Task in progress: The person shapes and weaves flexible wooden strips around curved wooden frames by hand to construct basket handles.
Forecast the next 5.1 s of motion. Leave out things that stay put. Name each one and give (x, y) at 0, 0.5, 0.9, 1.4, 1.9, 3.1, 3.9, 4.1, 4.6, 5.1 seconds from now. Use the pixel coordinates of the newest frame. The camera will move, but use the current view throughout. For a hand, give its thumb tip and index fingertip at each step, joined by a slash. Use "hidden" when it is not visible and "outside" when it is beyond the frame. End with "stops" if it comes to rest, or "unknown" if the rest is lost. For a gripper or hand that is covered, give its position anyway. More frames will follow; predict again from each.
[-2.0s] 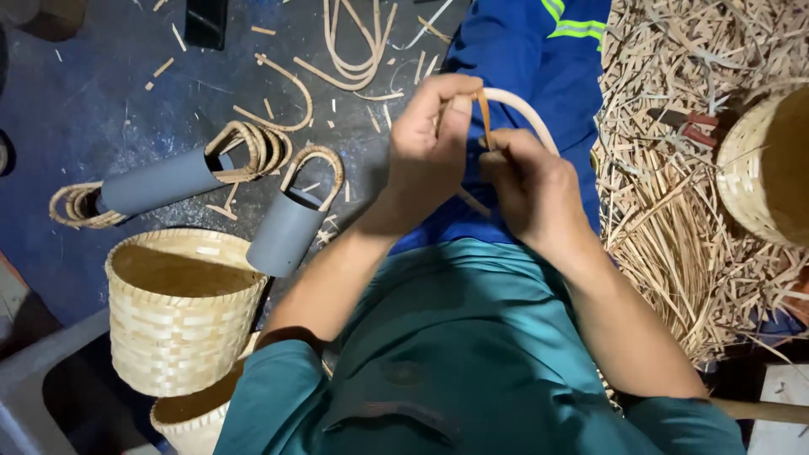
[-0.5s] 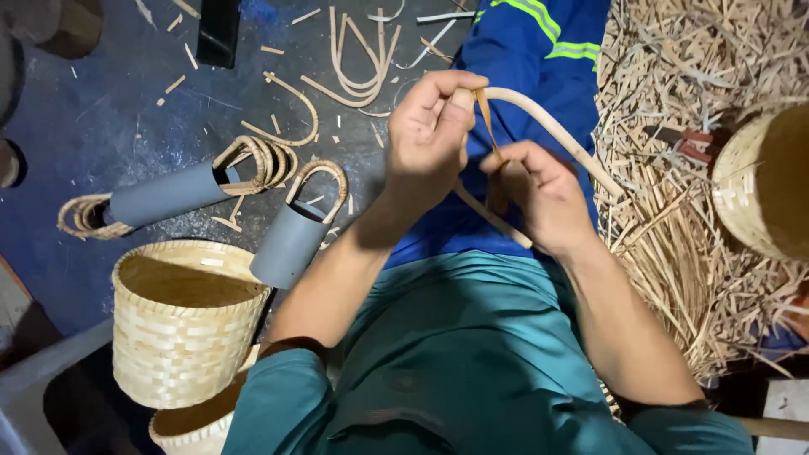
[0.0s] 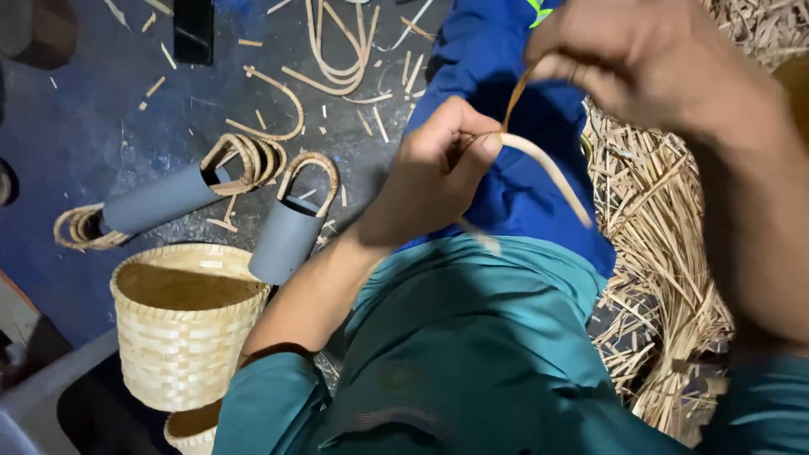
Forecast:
U-shaped wooden handle frame: (496, 139) (477, 104) (468, 101) (466, 139) (447, 128) (474, 167) (498, 176) (496, 160) (502, 185) (505, 151)
thin brown wrapping strip: (516, 96) (480, 134) (486, 131) (490, 115) (465, 148) (492, 147) (513, 152) (502, 169) (513, 163) (510, 178)
left hand: (492, 138)/(492, 133) (468, 103)/(475, 94) (459, 104)/(470, 94) (467, 140)/(471, 137) (444, 124)/(453, 117) (477, 166)/(475, 163) (491, 173)/(490, 162) (490, 163)/(495, 152) (499, 185)/(495, 182) (497, 156)/(500, 144)
right hand: (557, 69)/(546, 59) (494, 170)/(487, 152) (514, 166)/(497, 166) (516, 125)/(512, 113) (480, 173)/(472, 172) (508, 145)/(517, 140) (523, 164)/(532, 151) (508, 198)/(510, 187) (524, 158)/(529, 149) (517, 209)/(512, 200)

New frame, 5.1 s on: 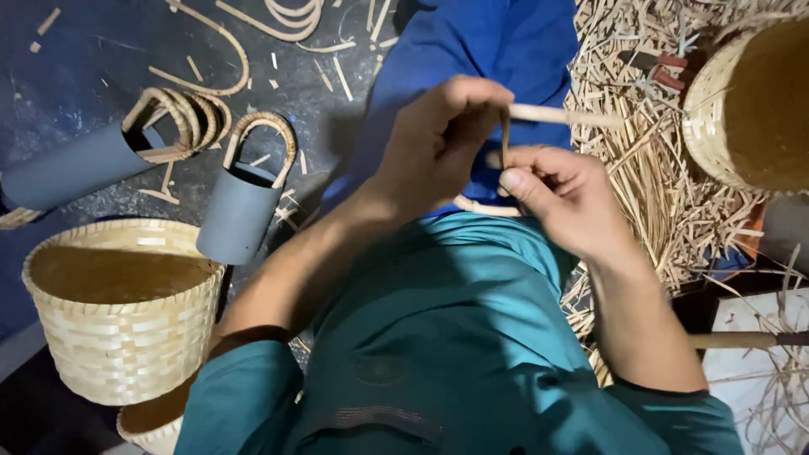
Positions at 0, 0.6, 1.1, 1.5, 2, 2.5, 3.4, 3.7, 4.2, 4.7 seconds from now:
U-shaped wooden handle frame: (503, 111) (569, 112) (566, 132) (566, 118) (521, 113) (531, 173) (526, 177) (522, 176) stops
thin brown wrapping strip: (504, 142) (565, 132) (559, 149) (561, 138) (663, 237) (590, 117) (583, 139) (595, 134) (562, 130) (556, 180)
left hand: (493, 117)/(498, 102) (541, 129)/(568, 108) (544, 139)/(558, 119) (536, 131)/(559, 104) (506, 113)/(520, 106) (526, 172)/(533, 173) (522, 170)/(521, 172) (518, 168)/(517, 171) (515, 170)/(514, 171) (511, 173)/(514, 173)
right hand: (507, 176)/(501, 165) (586, 162)/(581, 168) (561, 162)/(549, 122) (564, 151)/(554, 124) (646, 292)/(637, 282) (571, 142)/(579, 133) (587, 134)/(588, 141) (580, 158)/(634, 106) (607, 157)/(599, 133) (581, 195)/(579, 184)

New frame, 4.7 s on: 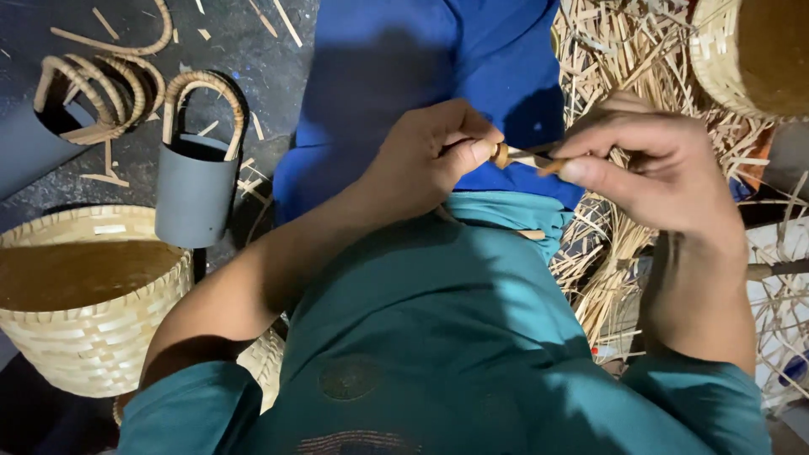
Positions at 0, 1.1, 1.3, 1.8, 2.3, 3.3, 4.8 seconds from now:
U-shaped wooden handle frame: (496, 152) (494, 152) (493, 149) (493, 158) (497, 159) (479, 169) (495, 158)
thin brown wrapping strip: (537, 150) (516, 176) (522, 171) (520, 193) (498, 193) (508, 158) (527, 149)
left hand: (487, 146)/(490, 146) (489, 147)/(487, 143) (487, 142)/(488, 140) (488, 148)/(492, 147) (495, 153)/(498, 151) (481, 153)/(487, 151) (503, 168)/(497, 148)
right hand: (566, 166)/(563, 153) (518, 141)/(519, 146) (521, 142)/(519, 148) (546, 168)/(525, 159) (522, 167)/(538, 165) (490, 183)/(494, 173) (547, 148)/(548, 158)

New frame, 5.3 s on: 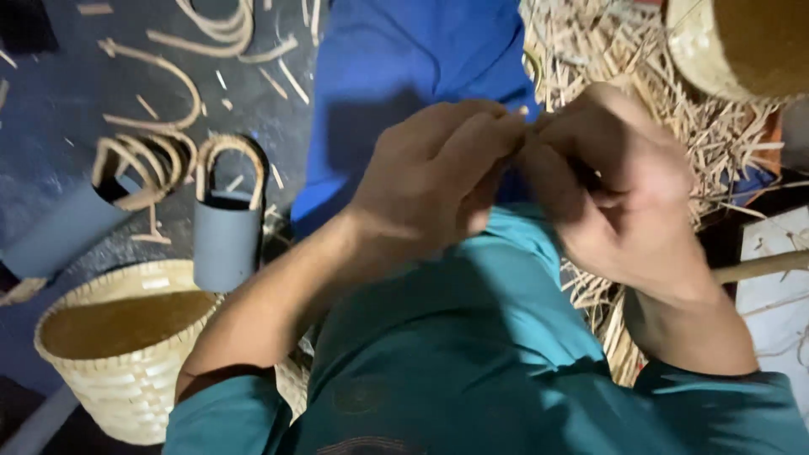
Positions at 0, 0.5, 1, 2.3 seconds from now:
U-shaped wooden handle frame: (521, 114) (495, 161) (510, 142) (469, 88)
thin brown wrapping strip: (531, 126) (519, 162) (525, 148) (494, 85)
left hand: (500, 148)/(512, 128) (484, 177)/(498, 137) (499, 155)/(516, 122) (478, 94)/(469, 71)
right hand: (539, 159)/(547, 158) (527, 176)/(527, 170) (535, 164)/(526, 174) (514, 90)/(510, 114)

